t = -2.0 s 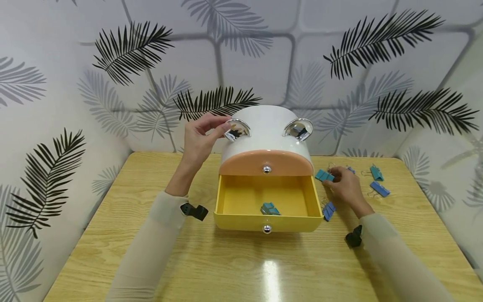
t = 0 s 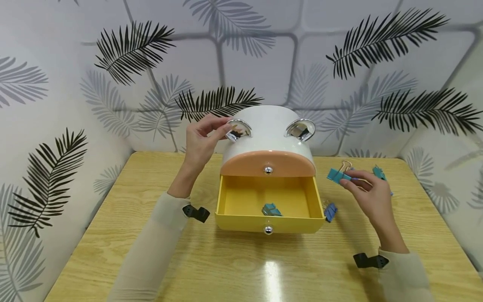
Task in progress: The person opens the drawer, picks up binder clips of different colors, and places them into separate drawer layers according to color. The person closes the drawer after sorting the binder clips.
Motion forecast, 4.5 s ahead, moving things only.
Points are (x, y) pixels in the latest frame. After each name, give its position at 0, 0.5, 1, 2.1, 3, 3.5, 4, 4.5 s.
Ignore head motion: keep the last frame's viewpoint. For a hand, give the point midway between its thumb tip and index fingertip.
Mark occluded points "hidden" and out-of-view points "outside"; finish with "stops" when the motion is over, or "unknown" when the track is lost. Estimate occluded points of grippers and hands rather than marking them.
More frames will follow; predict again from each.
teal binder clip: (337, 176) (340, 175) (339, 177) (322, 188) (298, 198) (290, 203) (286, 204) (291, 203)
right hand: (336, 175) (341, 174) (340, 176) (327, 187) (303, 195) (294, 197) (291, 197) (291, 193)

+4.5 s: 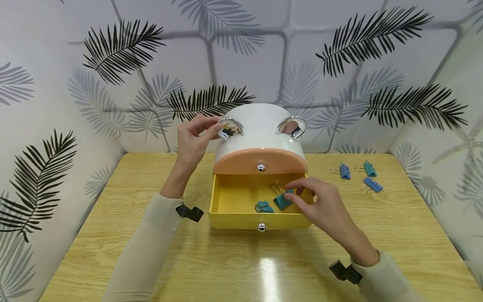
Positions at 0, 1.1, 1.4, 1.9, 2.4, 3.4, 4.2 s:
right hand: (284, 190) (330, 180) (340, 176) (355, 163) (364, 154) (361, 160) (359, 165)

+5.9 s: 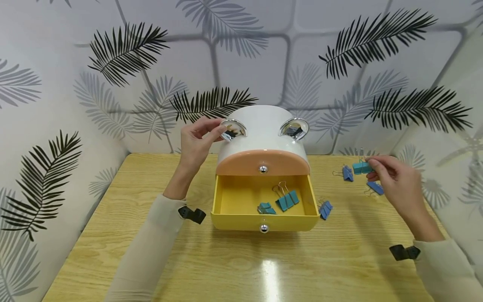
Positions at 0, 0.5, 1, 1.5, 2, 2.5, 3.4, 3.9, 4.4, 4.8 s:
teal binder clip: (363, 168) (356, 170) (349, 172) (334, 178) (312, 185) (287, 192) (258, 198) (246, 202) (242, 205) (241, 205)
right hand: (358, 160) (353, 168) (347, 172) (334, 180) (315, 186) (290, 191) (262, 194) (251, 197) (248, 198) (247, 198)

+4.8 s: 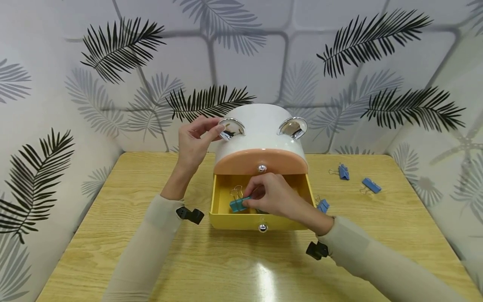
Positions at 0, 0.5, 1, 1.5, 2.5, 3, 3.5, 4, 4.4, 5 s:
yellow drawer: (263, 204) (263, 204) (263, 204) (263, 204) (263, 204) (263, 204) (262, 204) (263, 199) (262, 193) (260, 184)
right hand: (245, 197) (244, 196) (255, 194) (274, 205) (269, 226) (263, 225) (261, 222) (262, 212) (262, 201) (261, 186)

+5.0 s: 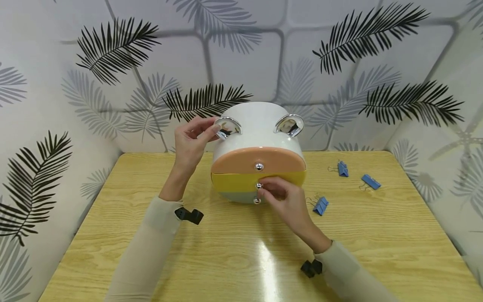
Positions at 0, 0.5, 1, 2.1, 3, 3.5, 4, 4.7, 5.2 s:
gray-green drawer: (253, 197) (253, 197) (253, 197) (255, 197) (255, 196) (254, 199) (257, 206) (258, 213) (258, 214)
right hand: (259, 185) (259, 184) (266, 196) (256, 197) (255, 198) (255, 201) (255, 214) (256, 229) (256, 231)

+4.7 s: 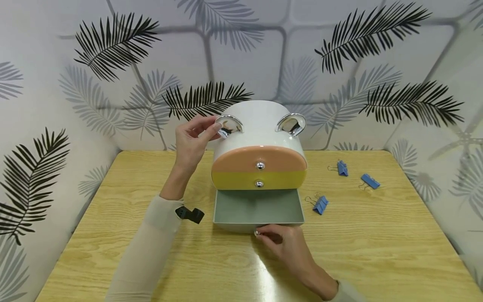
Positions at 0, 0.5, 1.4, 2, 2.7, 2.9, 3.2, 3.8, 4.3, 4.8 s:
blue binder clip: (321, 205) (321, 205) (321, 205) (321, 205) (321, 205) (321, 205) (321, 205) (321, 205) (330, 202) (333, 197)
right hand: (256, 228) (257, 230) (272, 229) (310, 198) (323, 189) (318, 192) (313, 196) (313, 200) (321, 197) (325, 192)

